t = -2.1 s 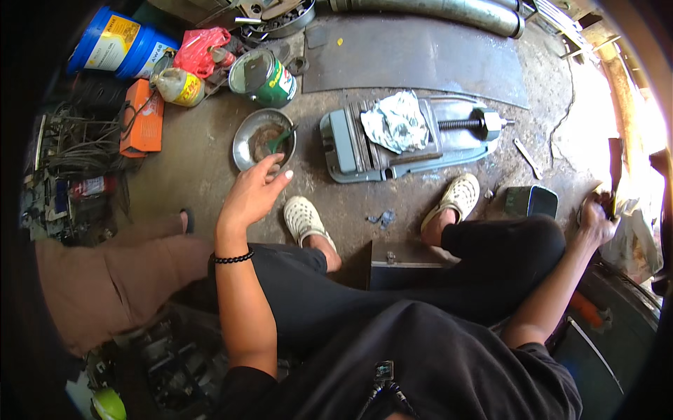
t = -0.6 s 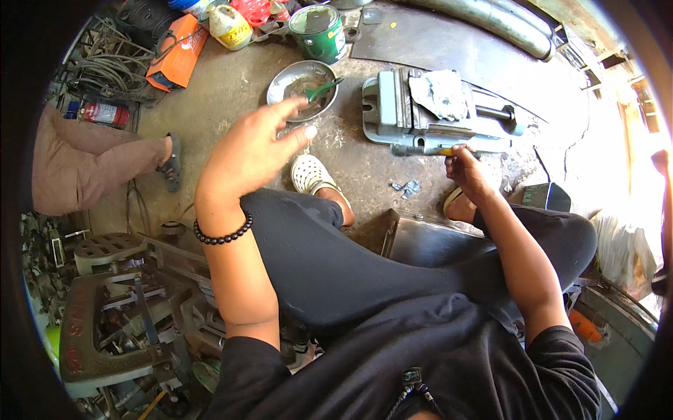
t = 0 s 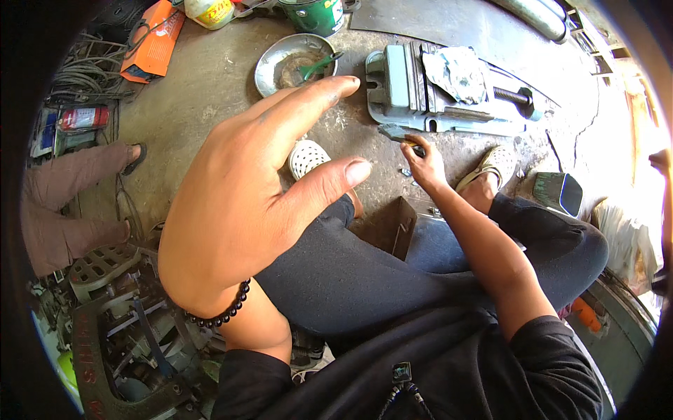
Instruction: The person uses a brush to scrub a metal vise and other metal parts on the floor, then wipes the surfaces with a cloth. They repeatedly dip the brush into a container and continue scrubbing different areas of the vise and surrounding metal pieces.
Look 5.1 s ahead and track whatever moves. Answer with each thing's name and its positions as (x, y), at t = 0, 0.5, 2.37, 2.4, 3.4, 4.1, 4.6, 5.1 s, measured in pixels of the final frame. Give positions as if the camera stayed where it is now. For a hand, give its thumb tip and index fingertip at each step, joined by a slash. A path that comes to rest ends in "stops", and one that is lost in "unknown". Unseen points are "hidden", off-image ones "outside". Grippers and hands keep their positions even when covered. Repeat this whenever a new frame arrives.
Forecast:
paintbrush with black and yellow handle: (403, 140) (398, 137) (426, 142) (425, 143) (425, 137) (426, 137) (415, 135) (369, 117)
left hand: (354, 168)/(342, 82) (337, 174)/(320, 88) (341, 166)/(320, 91) (340, 166)/(319, 91) (340, 166)/(317, 89) (351, 161)/(326, 90) (344, 176)/(323, 92) (303, 202)/(283, 113)
right hand: (402, 145)/(406, 138) (395, 142)/(401, 136) (425, 144)/(427, 142) (424, 147)/(426, 145) (423, 145)/(426, 138) (421, 140)/(425, 133) (413, 137)/(417, 133) (363, 120)/(372, 118)

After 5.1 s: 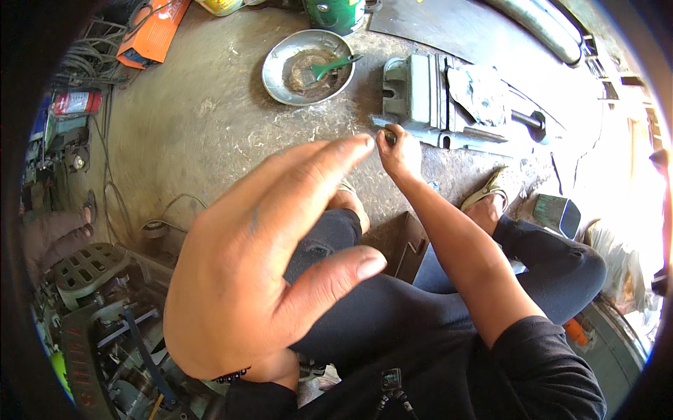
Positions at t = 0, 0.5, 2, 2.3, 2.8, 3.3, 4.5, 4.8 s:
paintbrush with black and yellow handle: (385, 129) (378, 121) (416, 15) (385, 30) (378, 124) (388, 176) (360, 119) (367, 100)
left hand: (374, 272)/(343, 147) (348, 270)/(316, 149) (463, 214)/(469, 173) (448, 202)/(454, 162) (448, 267)/(442, 227) (449, 353)/(443, 310) (441, 338)/(424, 302) (441, 330)/(419, 296)
right hand: (379, 132)/(387, 130) (372, 129)/(379, 122) (418, 11)/(425, 11) (381, 22)/(392, 22) (378, 131)/(372, 115) (390, 178)/(385, 175) (363, 121)/(363, 112) (357, 100)/(365, 97)

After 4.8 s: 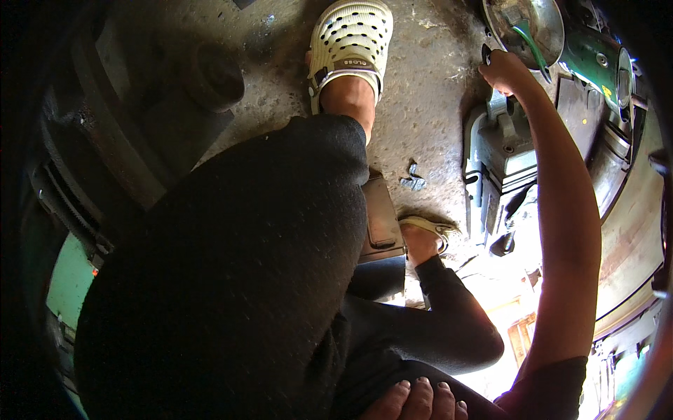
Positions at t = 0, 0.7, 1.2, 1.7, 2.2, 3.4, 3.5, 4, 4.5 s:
paintbrush with black and yellow handle: (493, 82) (447, 88) (468, 102) (502, 89) (556, 108) (589, 110) (586, 112) (584, 115) (492, 171)
left hand: outside/(450, 402) outside/(449, 397) outside/(443, 397) outside/(444, 396) outside/(442, 394) (422, 389)/(432, 342) (427, 387)/(436, 338) (431, 386)/(432, 338) (409, 395)/(430, 359)
right hand: (490, 70)/(494, 78) (457, 96)/(455, 91) (448, 102)/(450, 95) (494, 69)/(500, 76) (573, 103)/(571, 101) (609, 114)/(607, 111) (605, 116)/(603, 113) (605, 120)/(604, 115) (489, 179)/(496, 164)

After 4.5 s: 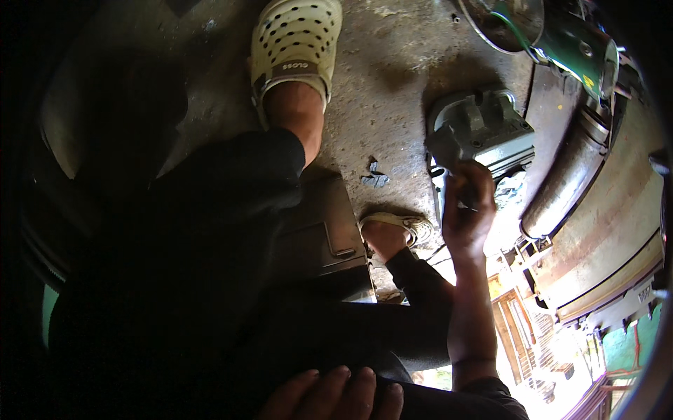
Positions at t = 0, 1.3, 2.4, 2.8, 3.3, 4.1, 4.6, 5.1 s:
paintbrush with black and yellow handle: (456, 171) (486, 79) (479, 85) (492, 88) (571, 105) (521, 82) (529, 97) (591, 169)
left hand: (371, 416)/(387, 384) outside/(389, 398) outside/(400, 402) outside/(429, 407) outside/(489, 402) (492, 419)/(513, 387) outside/(517, 392) outside/(515, 394)
right hand: (453, 179)/(461, 163) (476, 61)/(488, 53) (469, 76)/(481, 63) (483, 77)/(495, 65) (580, 97)/(582, 96) (521, 72)/(526, 64) (532, 92)/(541, 86) (605, 189)/(602, 182)

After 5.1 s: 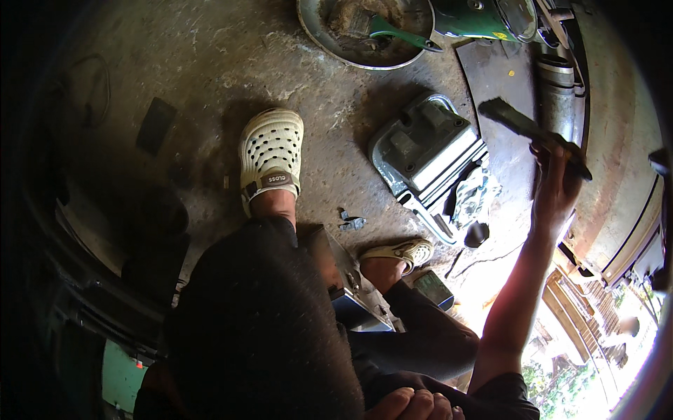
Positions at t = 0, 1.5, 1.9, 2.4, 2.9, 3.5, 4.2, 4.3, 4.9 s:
paintbrush with black and yellow handle: (536, 132) (484, 104) (481, 115) (479, 95) (493, 126) (486, 117) (494, 122) (496, 124) (493, 119)
left hand: outside/(451, 403) (452, 384)/(471, 349) (460, 381)/(475, 343) (483, 359)/(492, 319) (504, 312)/(495, 276) (497, 303)/(493, 270) (493, 304)/(490, 272) stops
right hand: (560, 146)/(556, 138) (484, 92)/(493, 99) (482, 105)/(489, 111) (479, 91)/(484, 94) (496, 126)/(501, 128) (488, 112)/(489, 120) (499, 115)/(498, 125) stops

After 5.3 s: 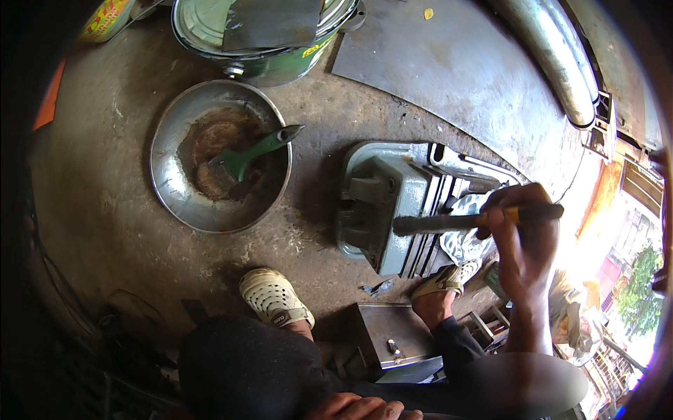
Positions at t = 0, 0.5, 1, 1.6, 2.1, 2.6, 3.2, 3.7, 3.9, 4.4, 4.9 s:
paintbrush with black and yellow handle: (473, 220) (426, 106) (469, 229) (563, 311) (625, 261) (578, 336) (508, 284) (514, 301) (507, 301) (537, 305) (615, 317)
left hand: outside/(412, 415) outside/(409, 413) outside/(412, 414) outside outside/(469, 416) (428, 419)/(430, 408) outside/(432, 410) (442, 416)/(455, 402) (441, 418)/(454, 403) outside outside
right hand: (485, 206)/(493, 200) (427, 94)/(438, 100) (482, 215)/(493, 204) (601, 323)/(596, 305) (628, 288)/(631, 279) (574, 343)/(578, 339) (509, 284)/(514, 280) (518, 311)/(516, 308) (506, 313)/(505, 310) (528, 311)/(528, 310) (609, 319)/(609, 312)

